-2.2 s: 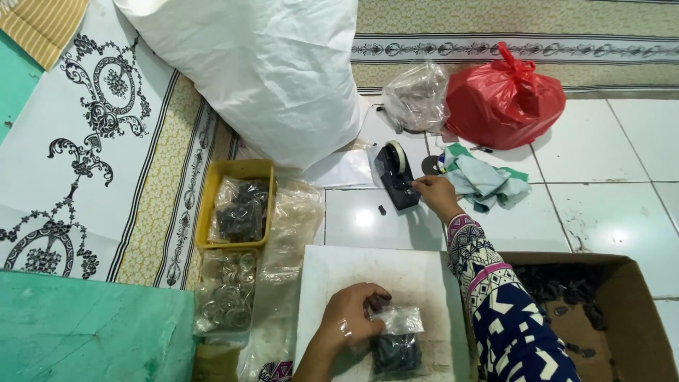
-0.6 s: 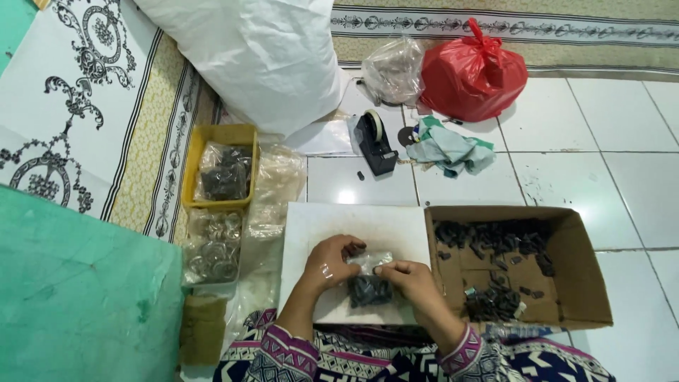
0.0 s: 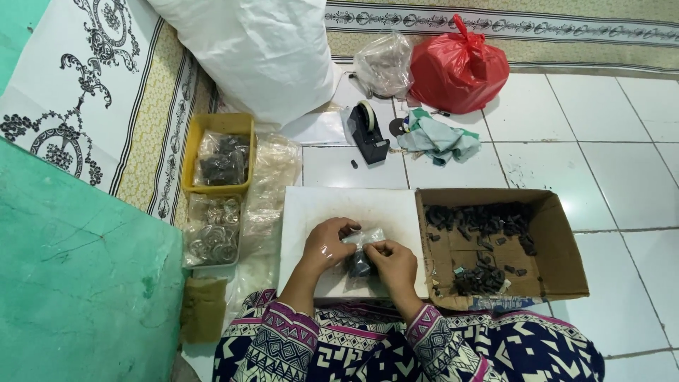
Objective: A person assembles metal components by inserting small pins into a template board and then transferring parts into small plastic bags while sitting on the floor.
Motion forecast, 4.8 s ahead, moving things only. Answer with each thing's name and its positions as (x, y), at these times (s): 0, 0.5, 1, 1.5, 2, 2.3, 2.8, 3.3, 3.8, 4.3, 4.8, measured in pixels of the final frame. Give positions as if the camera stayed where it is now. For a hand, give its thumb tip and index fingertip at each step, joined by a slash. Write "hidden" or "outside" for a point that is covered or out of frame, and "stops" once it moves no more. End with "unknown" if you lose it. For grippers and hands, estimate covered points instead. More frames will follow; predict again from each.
clear plastic bag of black parts: (363, 258) (362, 258) (358, 247) (359, 241) (352, 237) (354, 244) (312, 203) (219, 138) (223, 153) stops
left hand: (352, 249)/(356, 228) (363, 253)/(354, 231) (316, 243)/(330, 227) (358, 239)/(344, 235) (366, 258)/(350, 233) (354, 252)/(337, 224) (297, 201)/(295, 191) (200, 125)/(185, 129) (284, 197)/(276, 178) (433, 270)/(436, 258) (463, 285)/(454, 265)
right hand: (365, 250)/(370, 251) (371, 246)/(390, 231) (363, 276)/(367, 258) (361, 254)/(371, 247) (364, 244)/(366, 241) (358, 251)/(373, 224) (323, 205)/(321, 198) (219, 120)/(240, 119) (299, 198)/(297, 187) (483, 262)/(486, 253) (476, 277)/(475, 277)

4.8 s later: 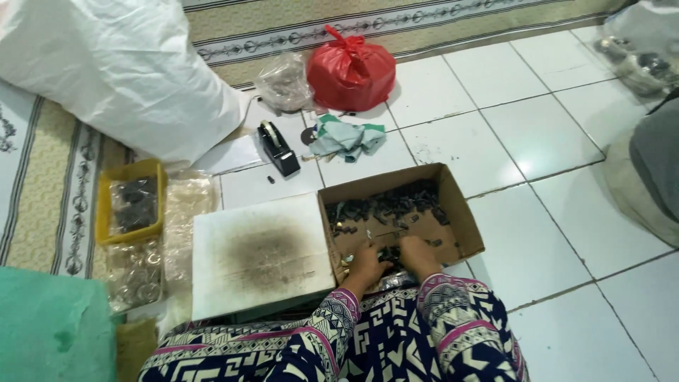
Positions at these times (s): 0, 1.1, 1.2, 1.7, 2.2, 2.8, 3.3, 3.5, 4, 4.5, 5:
small black metal part: hidden (379, 244) (372, 246) (334, 272) (318, 279) (318, 284) (321, 284) (318, 284) (261, 263) (252, 259) (263, 258)
left hand: (391, 263)/(383, 247) (384, 255)/(374, 247) (378, 254)/(369, 247) (339, 278)/(331, 271) (317, 287)/(316, 278) (314, 291)/(313, 283) (317, 293)/(315, 285) (315, 293)/(313, 285) (251, 271)/(254, 262) (246, 271)/(248, 255) (292, 273)/(300, 260)
right hand: (403, 253)/(405, 253) (382, 241)/(383, 232) (374, 245)/(375, 237) (337, 270)/(337, 267) (326, 274)/(325, 273) (320, 284)/(319, 285) (323, 288)/(323, 281) (318, 287)/(320, 282) (263, 270)/(267, 262) (252, 268)/(255, 258) (366, 245)/(363, 236)

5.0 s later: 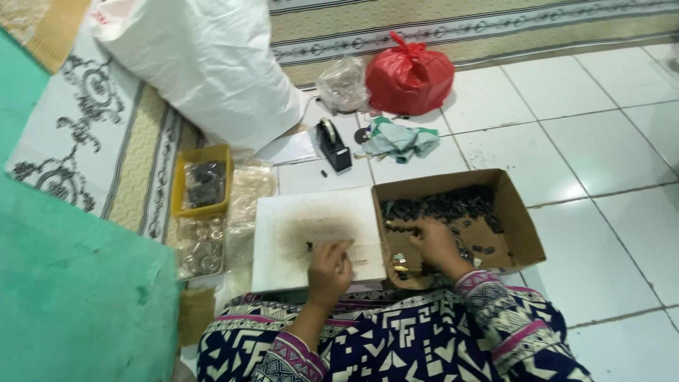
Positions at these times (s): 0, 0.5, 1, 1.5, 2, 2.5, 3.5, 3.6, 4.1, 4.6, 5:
small black metal part: hidden hidden (428, 236) (379, 249) (368, 258) (369, 267) (324, 229) (318, 230) (311, 240) (313, 242) (315, 243)
left hand: (342, 256)/(352, 245) (427, 252)/(426, 246) (425, 249)/(425, 247) (377, 258)/(376, 252) (363, 270)/(365, 261) (365, 276)/(366, 271) (300, 229)/(300, 218) (295, 229)/(296, 220) (298, 231)/(300, 223) (352, 239)/(354, 230) (445, 260)/(445, 256)
right hand: (413, 240)/(410, 231) (436, 252)/(434, 252) (436, 244)/(437, 237) (385, 251)/(382, 251) (371, 262)/(368, 262) (373, 270)/(372, 270) (323, 230)/(325, 225) (317, 231)/(318, 225) (314, 239)/(310, 229) (454, 240)/(448, 232) (467, 247)/(467, 247)

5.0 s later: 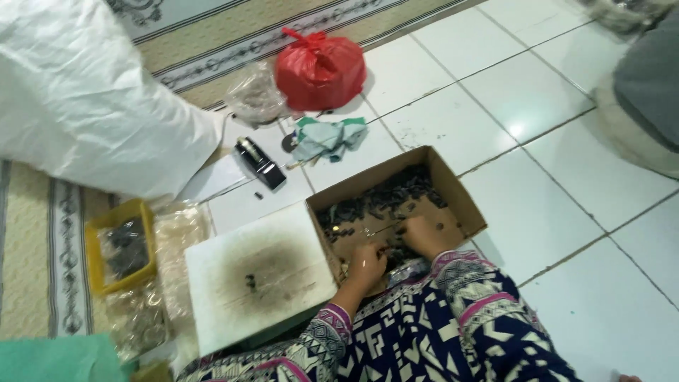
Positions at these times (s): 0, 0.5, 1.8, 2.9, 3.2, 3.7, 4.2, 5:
small black metal part: hidden hidden (283, 275) (246, 257) (245, 263) (245, 269) stops
left hand: (384, 256)/(385, 251) (392, 248)/(390, 242) (277, 288)/(281, 280) (230, 274)/(227, 262) (225, 269)/(229, 260) (226, 271)/(231, 261) (252, 263)/(253, 256) (390, 234)/(391, 223)
right hand: (404, 235)/(405, 235) (398, 235)/(400, 236) (276, 280)/(275, 279) (240, 260)/(238, 254) (241, 268)/(239, 261) (239, 270)/(235, 265) (367, 229)/(361, 220) (405, 224)/(405, 226)

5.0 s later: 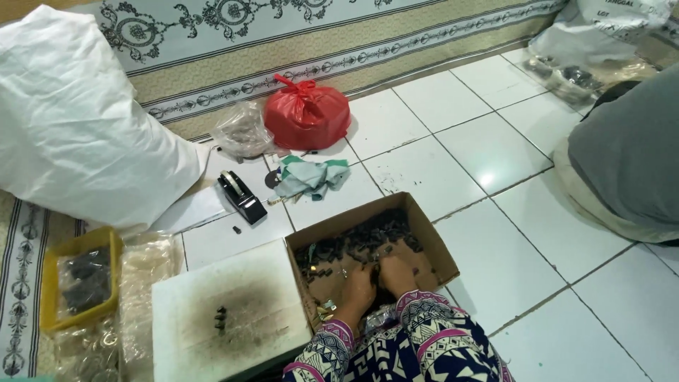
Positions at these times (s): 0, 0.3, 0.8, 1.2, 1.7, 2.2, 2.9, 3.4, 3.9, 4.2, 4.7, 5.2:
small black metal part: hidden (377, 263) (305, 286) (260, 313) (260, 311) (241, 310) (221, 294) (223, 301) stops
left hand: (370, 279)/(372, 268) (368, 270)/(373, 262) (296, 299)/(295, 292) (246, 329)/(250, 319) (242, 326)/(244, 316) (226, 322)/(228, 315) (189, 302)/(195, 292) (198, 303)/(203, 295) (271, 327)/(271, 316) (356, 302)/(356, 294) (377, 285)/(378, 292) (354, 282)/(348, 274)
right hand: (386, 269)/(386, 271) (375, 271)/(380, 264) (311, 292)/(308, 292) (255, 321)/(253, 321) (250, 318)/(249, 314) (224, 317)/(224, 314) (216, 297)/(215, 291) (218, 303)/(213, 297) (333, 280)/(328, 271) (404, 273)/(405, 267) (388, 278)/(392, 277) (355, 275)/(360, 266)

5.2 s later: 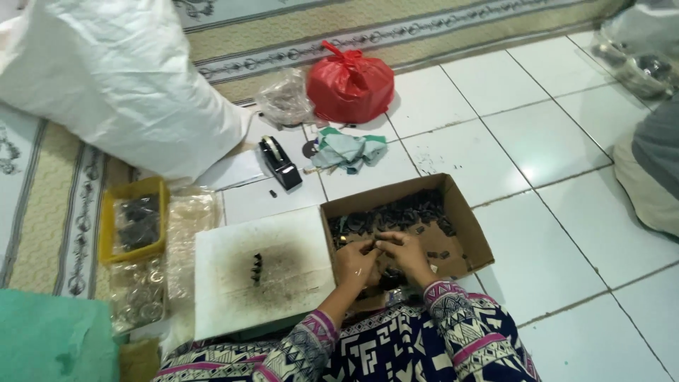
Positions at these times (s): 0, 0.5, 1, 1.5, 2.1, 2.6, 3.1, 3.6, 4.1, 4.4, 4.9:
small black metal part: (376, 243) (279, 284) (269, 277) (265, 271) (240, 257) (234, 248) (233, 251) (246, 254) (259, 257) stops
left hand: (376, 251)/(370, 244) (280, 293)/(277, 281) (273, 281)/(276, 273) (272, 274)/(275, 267) (245, 260)/(249, 251) (225, 245)/(229, 233) (227, 248)/(232, 235) (242, 263)/(237, 251) (381, 275)/(380, 269) (399, 273)/(403, 258) (387, 258)/(391, 255)
right hand: (378, 245)/(382, 238) (291, 283)/(289, 285) (281, 265)/(281, 263) (270, 268)/(269, 267) (247, 261)/(248, 254) (247, 246)/(247, 240) (249, 249)/(246, 244) (327, 247)/(323, 240) (431, 258)/(437, 257) (415, 262)/(419, 262) (397, 258)/(399, 252)

